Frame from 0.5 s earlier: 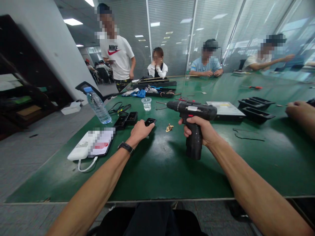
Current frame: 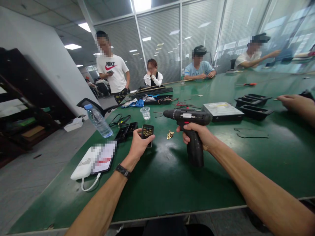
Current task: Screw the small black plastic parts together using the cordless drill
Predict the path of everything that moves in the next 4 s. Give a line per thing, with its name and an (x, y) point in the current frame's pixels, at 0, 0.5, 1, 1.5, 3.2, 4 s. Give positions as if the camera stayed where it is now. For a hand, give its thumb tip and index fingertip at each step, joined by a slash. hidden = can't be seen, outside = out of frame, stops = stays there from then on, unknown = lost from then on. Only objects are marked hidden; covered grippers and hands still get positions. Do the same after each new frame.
black cordless drill: (192, 123) (185, 129) (180, 134) (178, 139) (166, 162) (165, 160)
black plastic housing with brass terminals: (145, 132) (138, 132) (136, 132) (133, 132) hidden (137, 136)
right hand: (183, 127)/(181, 131) (178, 133)/(174, 138) (173, 141)/(169, 147) (168, 150)/(167, 156) (166, 179)/(154, 146) (167, 179)/(153, 144)

